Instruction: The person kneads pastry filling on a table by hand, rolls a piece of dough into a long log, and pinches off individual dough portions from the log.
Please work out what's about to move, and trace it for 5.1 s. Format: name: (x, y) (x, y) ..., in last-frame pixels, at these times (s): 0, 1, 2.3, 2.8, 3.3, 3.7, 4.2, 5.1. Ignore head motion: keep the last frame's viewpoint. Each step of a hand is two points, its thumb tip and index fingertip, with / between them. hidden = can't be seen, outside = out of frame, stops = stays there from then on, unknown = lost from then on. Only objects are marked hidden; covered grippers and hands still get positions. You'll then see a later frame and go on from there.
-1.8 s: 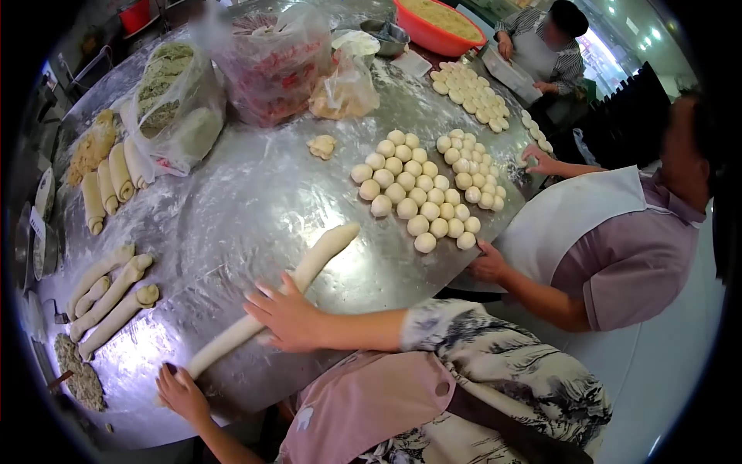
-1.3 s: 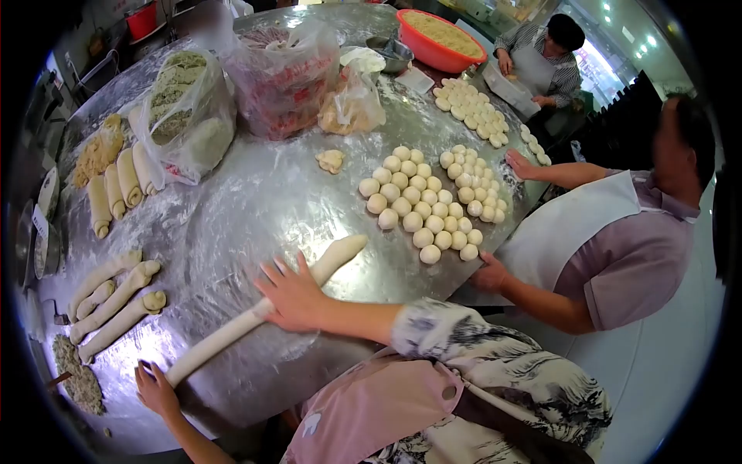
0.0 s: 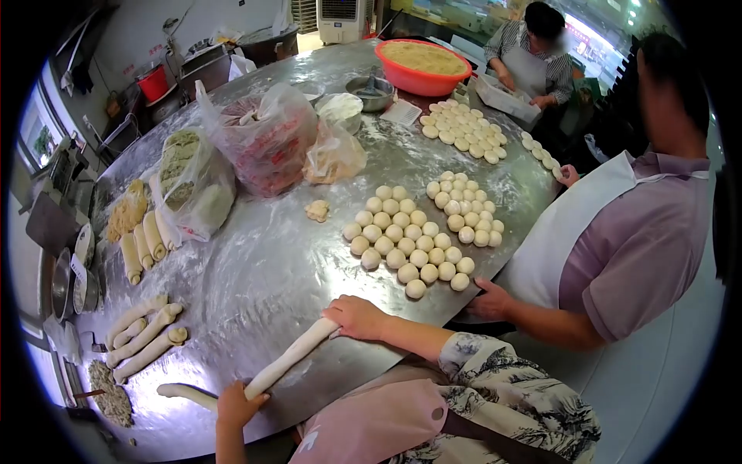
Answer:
long dough log: (261, 380) (241, 393) (239, 393) (236, 398) (232, 396) (229, 390) stops
small dough portion: hidden hidden (297, 292) (211, 269) (210, 292) stops
small dough portion: hidden hidden hidden hidden hidden hidden (275, 284) (206, 284)
left hand: (267, 396)/(245, 390) (315, 334)/(310, 327) (302, 334)/(298, 336) (295, 338)/(267, 320) (295, 336)/(268, 313) (290, 334)/(286, 325) (299, 347)/(295, 343) (285, 340)/(273, 328)
right hand: (335, 333)/(324, 314) (287, 336)/(285, 325) (273, 301)/(279, 294) (219, 258)/(221, 262) (262, 330)/(260, 322) (260, 333)/(262, 324) (256, 292)/(261, 281) (258, 334)/(256, 327)

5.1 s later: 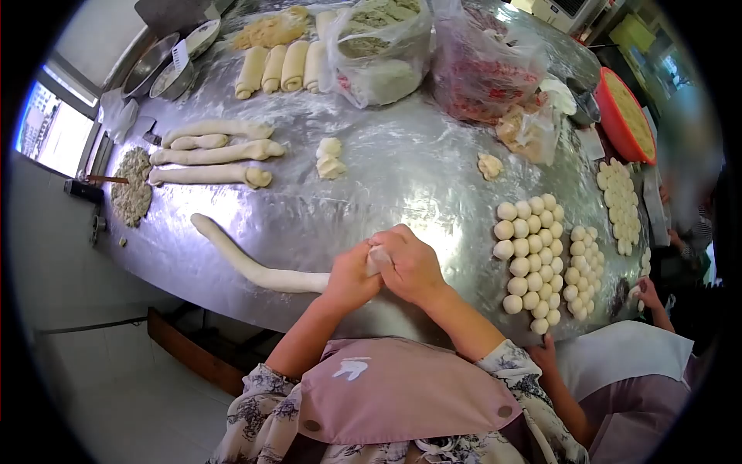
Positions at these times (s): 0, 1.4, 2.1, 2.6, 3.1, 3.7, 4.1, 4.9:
long dough log: (288, 281) (319, 269) (330, 272) (338, 275) (320, 271) (297, 270) (310, 274) (324, 269)
small dough portion: hidden hidden hidden hidden (395, 238) (362, 177) stops
left hand: (386, 269)/(383, 248) (400, 274)/(391, 215) (403, 274)/(404, 260) (413, 274)/(411, 266) (402, 291)/(402, 287) (399, 272)/(377, 222) (382, 280)/(380, 256) (417, 283)/(419, 278)
right hand: (374, 251)/(378, 242) (531, 232)/(535, 224) (401, 265)/(407, 254) (398, 265)/(410, 255) (404, 234)/(418, 232) (376, 252)/(378, 227) (379, 261)/(386, 252) (410, 214)/(422, 211)

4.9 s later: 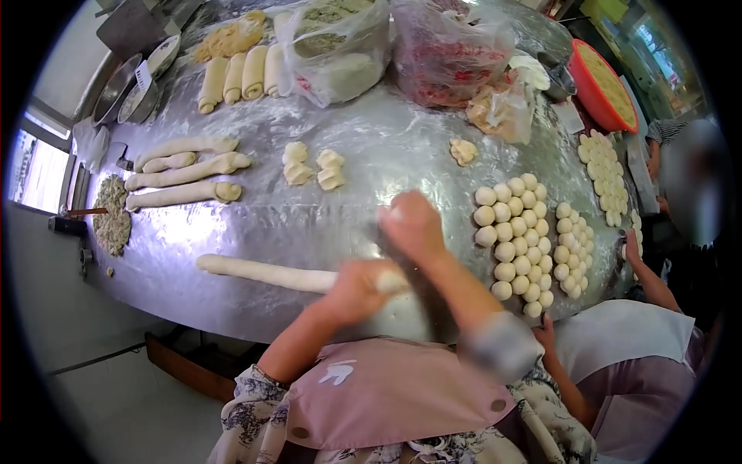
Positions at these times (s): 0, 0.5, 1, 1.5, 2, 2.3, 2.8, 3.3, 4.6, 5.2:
small dough portion: (394, 215) (303, 141) stops
small dough portion: hidden hidden hidden (370, 248) (379, 237) (370, 164) (339, 130) stops
small dough portion: hidden hidden hidden hidden hidden hidden hidden (371, 244) (327, 146) (327, 146)
small dough portion: hidden hidden hidden hidden hidden hidden hidden hidden (358, 242) (345, 146)
left hand: (396, 283)/(397, 278) (378, 262)/(328, 205) (379, 265)/(375, 252) (374, 264)/(372, 259) (380, 271)/(375, 265) (387, 278)/(379, 248) (371, 260)/(339, 208) (376, 258)/(373, 251) (369, 259)/(367, 250) (377, 252)/(350, 205)
right hand: (381, 212)/(394, 208) (350, 247)/(346, 226) (352, 253)/(360, 240) (353, 241)/(366, 241) (363, 229)/(377, 226) (369, 150)/(375, 146) (348, 258)/(349, 245) (351, 242)/(365, 233) (347, 239)/(355, 234) (356, 211)/(363, 186)

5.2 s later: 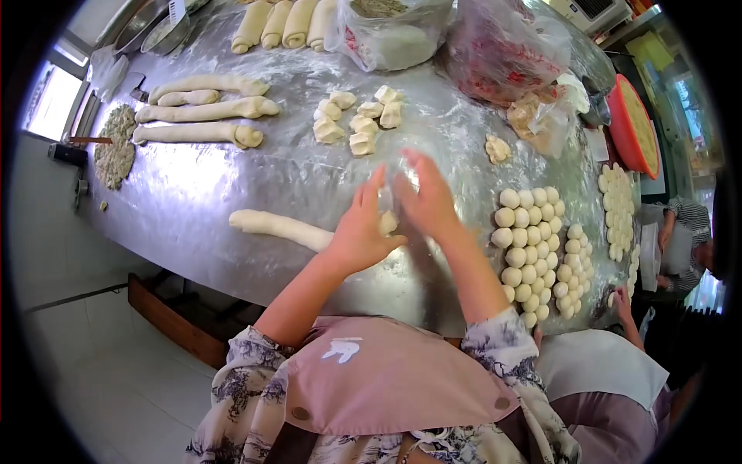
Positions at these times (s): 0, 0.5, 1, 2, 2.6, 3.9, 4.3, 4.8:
long dough log: (311, 235) (310, 236) (318, 236) (318, 238) (328, 239) (332, 239) (331, 239) (349, 235)
small dough portion: hidden (385, 219) (411, 151) (391, 129) stops
small dough portion: hidden hidden hidden (396, 205) (407, 143) stops
small dough portion: hidden hidden hidden hidden hidden hidden (391, 216) (412, 115)
left hand: (400, 230)/(383, 175) (392, 232)/(389, 218) (403, 236)/(393, 221) (390, 232)/(386, 223) (398, 229)/(384, 170) (391, 235)/(391, 188) (393, 238)/(392, 226) (405, 242)/(400, 189)
right hand: (389, 183)/(400, 158) (373, 215)/(383, 209) (392, 155)/(410, 143) (379, 193)/(391, 193) (376, 223)/(380, 209) (378, 222)/(385, 212) (372, 216)/(387, 207) (417, 145)/(434, 122)

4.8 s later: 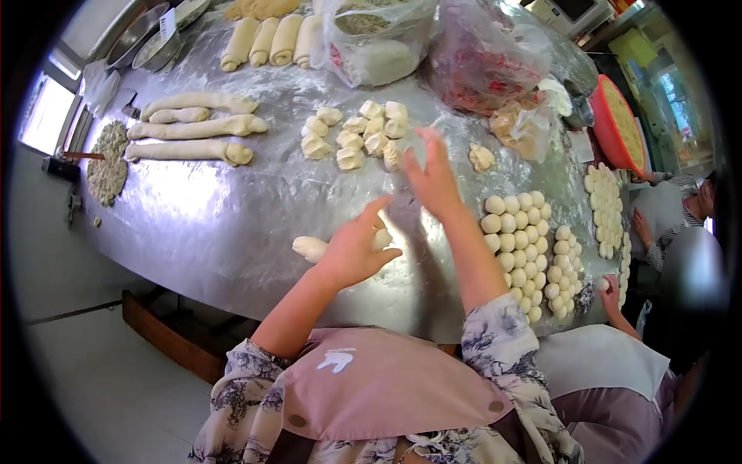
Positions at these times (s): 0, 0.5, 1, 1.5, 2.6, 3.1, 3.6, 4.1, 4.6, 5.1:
long dough log: (339, 247) (344, 256) (347, 260) (347, 261) (357, 258) (371, 253) (367, 247) (369, 244) (365, 250) (364, 248)
left hand: (394, 253)/(386, 201) (393, 259)/(396, 203) (403, 272)/(408, 253) (404, 279)/(402, 265) (366, 274)/(350, 251) (366, 274)/(361, 243) (358, 266)/(341, 243) (352, 260)/(331, 240) (335, 182)/(332, 144) (337, 138)/(340, 113)
right hand: (402, 158)/(418, 135) (415, 198)/(423, 174) (557, 95)/(564, 93) (400, 213)/(402, 206) (363, 280)/(375, 252) (381, 271)/(396, 238) (377, 265)/(396, 248) (387, 258)/(405, 242) (403, 262)/(413, 235) (403, 260)/(415, 233)

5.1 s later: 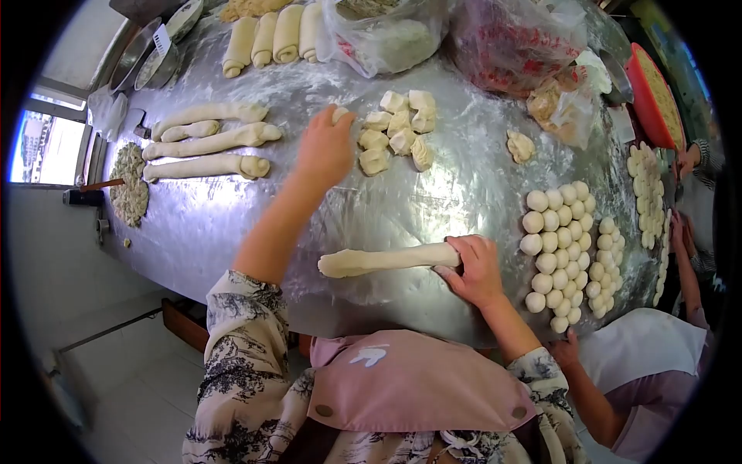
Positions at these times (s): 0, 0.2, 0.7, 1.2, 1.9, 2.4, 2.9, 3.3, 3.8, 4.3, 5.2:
long dough log: (397, 259) (399, 257) (403, 257) (407, 257) (393, 264) (379, 284) (373, 271) (375, 253) (371, 258) (399, 260) (391, 251)
small dough portion: (374, 161) (369, 162) (354, 164) stops
small dough portion: (422, 154) (422, 154) (422, 153) (410, 157) (391, 162) stops
small dough portion: hidden hidden hidden hidden hidden (422, 280) (427, 243) (412, 154) stops
small dough portion: hidden hidden hidden hidden hidden hidden hidden hidden (403, 243) (431, 172) (396, 139)
left hand: (357, 139)/(357, 110) (394, 156)/(386, 106) (434, 160)/(413, 110) (426, 164)/(420, 109) (435, 271)/(442, 235) (428, 277)/(428, 255) (423, 271)/(418, 260) (421, 247)/(393, 185) (413, 247)/(411, 223) (429, 267)/(423, 240) (413, 257)/(406, 249)
right hand: (439, 269)/(450, 240) (440, 268)/(451, 241) (442, 268)/(454, 241) (442, 268)/(456, 241) (445, 269)/(447, 250) (421, 259)/(426, 253) (409, 226)/(424, 222) (419, 186)/(428, 158) (392, 232)/(405, 224) (418, 174)/(436, 159) (390, 228)/(404, 223)

